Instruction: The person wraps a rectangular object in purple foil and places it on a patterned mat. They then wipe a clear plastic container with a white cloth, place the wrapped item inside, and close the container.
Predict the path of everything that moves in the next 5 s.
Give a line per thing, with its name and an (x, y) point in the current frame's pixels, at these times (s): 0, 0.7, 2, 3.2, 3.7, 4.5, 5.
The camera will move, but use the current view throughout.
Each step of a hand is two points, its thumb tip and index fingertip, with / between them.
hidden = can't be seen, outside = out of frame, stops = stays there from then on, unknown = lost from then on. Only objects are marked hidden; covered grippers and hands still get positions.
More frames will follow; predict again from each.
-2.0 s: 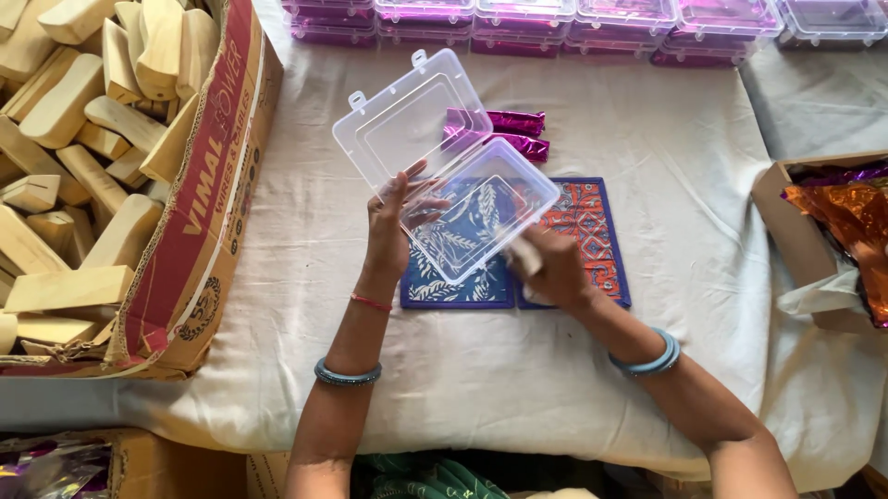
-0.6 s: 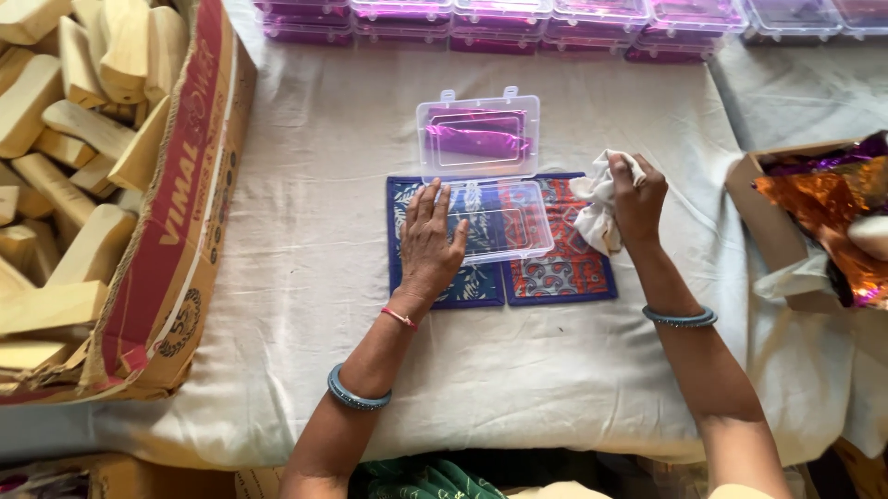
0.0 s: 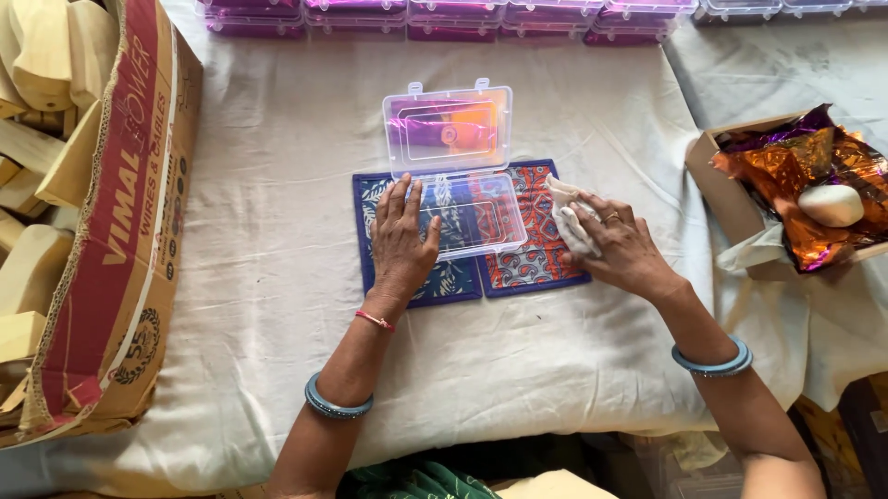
clear plastic hinged container: (452, 175) (456, 176) (464, 180) stops
white cloth: (573, 219) (559, 222) (439, 205) (455, 237) (441, 225) (449, 236) (443, 229)
left hand: (437, 221)/(416, 183) (437, 222)/(417, 184) (421, 203)/(404, 169) (420, 204)/(414, 174) stops
right hand: (566, 259)/(576, 210) (552, 219)/(557, 186) (433, 223)/(440, 215) (464, 253)/(447, 247) (433, 243)/(430, 234) (464, 251)/(440, 245) (437, 243)/(428, 235)

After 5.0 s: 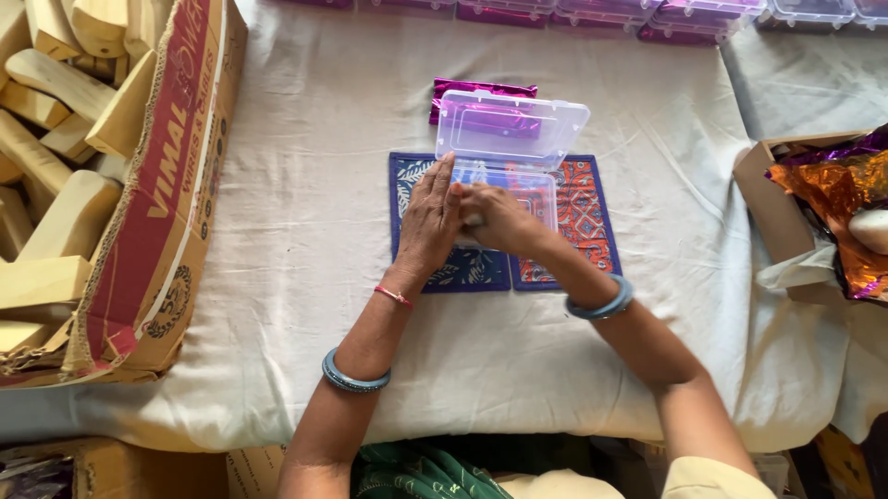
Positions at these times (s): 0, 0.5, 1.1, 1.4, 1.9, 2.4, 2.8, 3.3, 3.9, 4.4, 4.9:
clear plastic hinged container: (501, 169) (501, 169) (502, 169) (508, 177) (498, 216) (495, 206) (508, 201) (501, 203) (507, 186) (481, 171) (472, 170)
white cloth: (472, 215) (466, 203) (466, 216) (468, 243) (450, 244) (467, 239) (480, 235) (494, 230) (493, 222) (460, 253) (515, 191)
left hand: (458, 186)/(450, 155) (444, 179)/(447, 151) (450, 184)/(447, 153) (449, 181)/(447, 150) (440, 178)/(455, 180) (459, 180)/(464, 164) (480, 191)/(478, 168) (463, 183)/(465, 170) (472, 185)/(477, 173) (431, 173)/(454, 184) (422, 172)/(446, 173)
right hand: (464, 229)/(456, 219) (449, 208)/(455, 198) (448, 225)/(443, 207) (462, 263)/(447, 235) (455, 279)/(433, 257) (494, 212)/(486, 194) (506, 204)/(501, 185) (480, 235)/(497, 224) (482, 208)/(478, 198) (451, 248)/(448, 232) (505, 195)/(497, 185)

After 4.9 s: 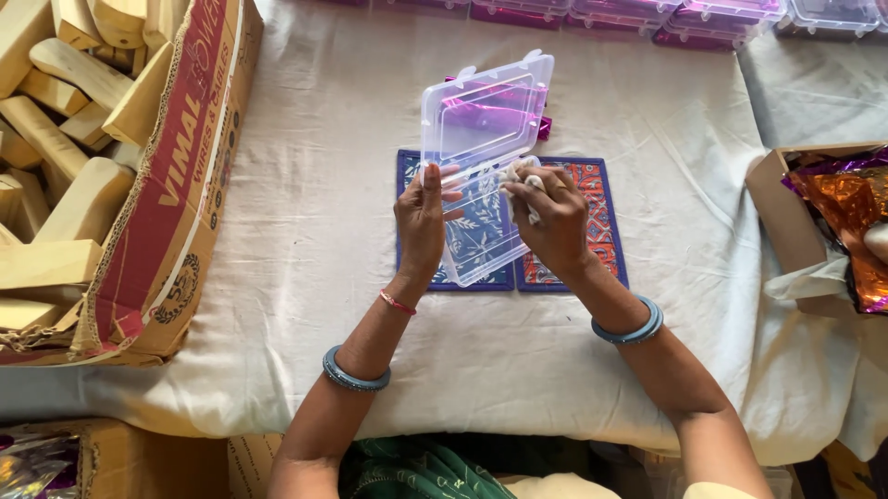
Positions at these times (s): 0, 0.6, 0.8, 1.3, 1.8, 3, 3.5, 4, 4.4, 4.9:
clear plastic hinged container: (481, 168) (520, 201) (519, 205) (513, 207) (513, 221) (516, 231) (513, 234) (514, 231) (513, 231) (504, 220)
white cloth: (524, 190) (485, 199) (504, 197) (483, 184) (495, 139) (519, 167) (481, 175) (568, 197) (535, 193) (538, 186)
left hand: (431, 169)/(456, 171) (448, 183)/(485, 203) (448, 184)/(484, 204) (445, 178)/(479, 209) (453, 182)/(482, 210) (461, 190)/(474, 188) (459, 190)/(475, 200) (461, 192)/(475, 197) (461, 191)/(475, 195) (452, 183)/(466, 181)
right hand: (514, 194)/(506, 184) (476, 210)/(466, 197) (501, 207)/(494, 201) (481, 194)/(475, 189) (496, 147)/(488, 135) (512, 176)/(511, 165) (469, 186)/(467, 171) (554, 207)/(562, 199) (528, 197)/(532, 192) (529, 190)/(531, 173)

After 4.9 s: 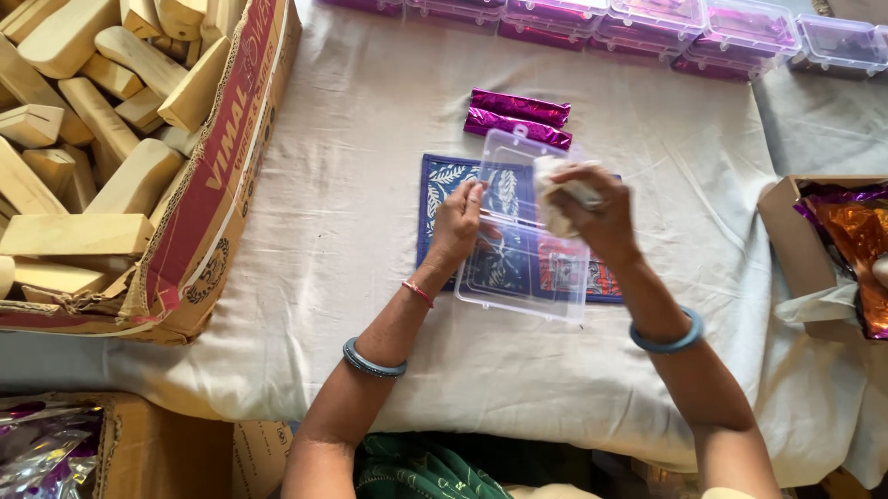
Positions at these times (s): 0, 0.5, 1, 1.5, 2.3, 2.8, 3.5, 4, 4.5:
clear plastic hinged container: (526, 226) (503, 196) (504, 193) (478, 187) stops
white cloth: (563, 194) (651, 215) (659, 212) stops
purple foil-wrapped bar: (518, 130) (518, 130) (518, 130) (518, 130) (519, 134) (516, 134) (522, 134) (532, 134) (538, 130)
left hand: (478, 187)/(490, 186) (443, 172)/(457, 167) (445, 173)/(450, 164) (432, 184)/(433, 169) (426, 182)/(426, 165) stops
right hand: (553, 198)/(556, 181) (641, 206)/(645, 194) (559, 219)/(562, 206) (546, 165)/(548, 163) (533, 145)/(537, 127) (528, 153)/(534, 136) (529, 157)/(536, 132) (547, 147)/(543, 125) (547, 151)/(552, 120)

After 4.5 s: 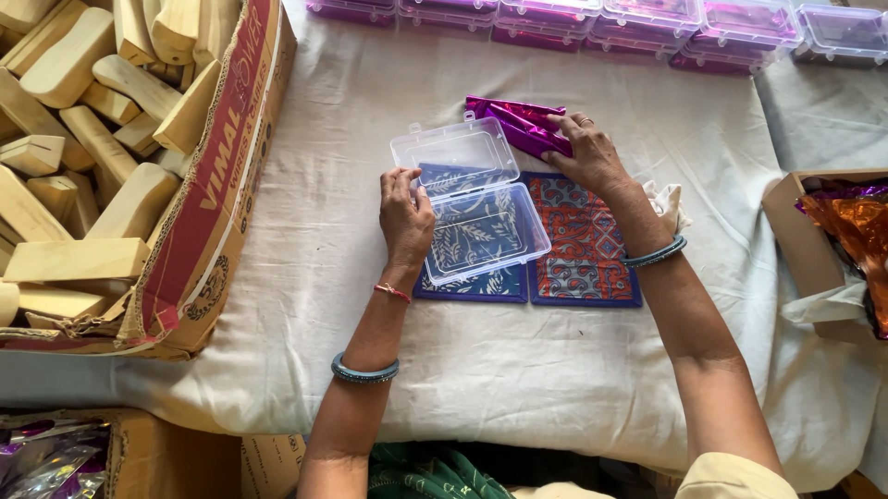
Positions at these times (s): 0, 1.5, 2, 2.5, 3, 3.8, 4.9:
clear plastic hinged container: (469, 195) (482, 205) (476, 200) (479, 199) (476, 198) (487, 200) (492, 199)
purple foil-wrapped bar: (533, 134) (507, 225) (479, 217) (480, 221) (476, 215) (490, 214) (497, 212)
left hand: (419, 189)/(421, 172) (427, 174)/(438, 168) (455, 180)/(447, 169) (447, 208)/(446, 181) (444, 202)/(446, 179) (457, 234)/(456, 190) (448, 213)/(418, 202)
right hand: (542, 155)/(546, 124) (534, 229)/(522, 211) (502, 220)/(497, 206) (499, 240)/(503, 215) (497, 228)/(494, 208) (539, 216)/(537, 195) (555, 136)/(558, 126)

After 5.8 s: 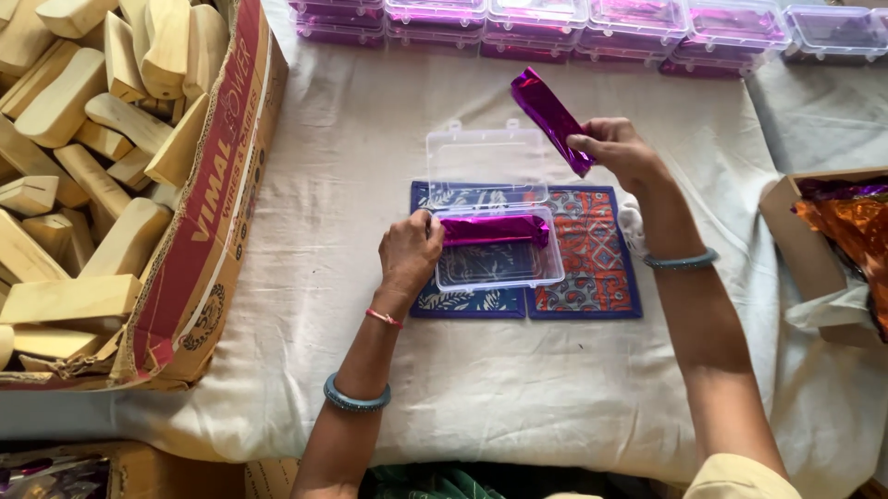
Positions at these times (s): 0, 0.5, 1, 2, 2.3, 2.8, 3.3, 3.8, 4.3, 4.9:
clear plastic hinged container: (491, 207) (493, 213) (496, 209) (496, 208) (497, 208) (501, 210) (512, 187) (521, 176) stops
purple foil-wrapped bar: (552, 122) (502, 255) (496, 265) (495, 261) (498, 261) (519, 225) stops
left hand: (436, 217)/(431, 230) (441, 209)/(438, 203) (468, 258)/(460, 256) (476, 273)/(458, 248) (473, 279)/(458, 257) (451, 243)/(432, 239) (457, 206)/(448, 213) (468, 194)/(459, 189) (486, 203)/(486, 186) (484, 200)/(479, 194)
right hand: (570, 142)/(567, 144) (531, 264)/(533, 253) (520, 273)/(518, 249) (530, 263)/(523, 245) (546, 262)/(541, 249) (555, 250)/(552, 236) (567, 223)/(566, 216) (573, 197)/(578, 189) (577, 183)/(592, 160) (573, 174)/(584, 148)

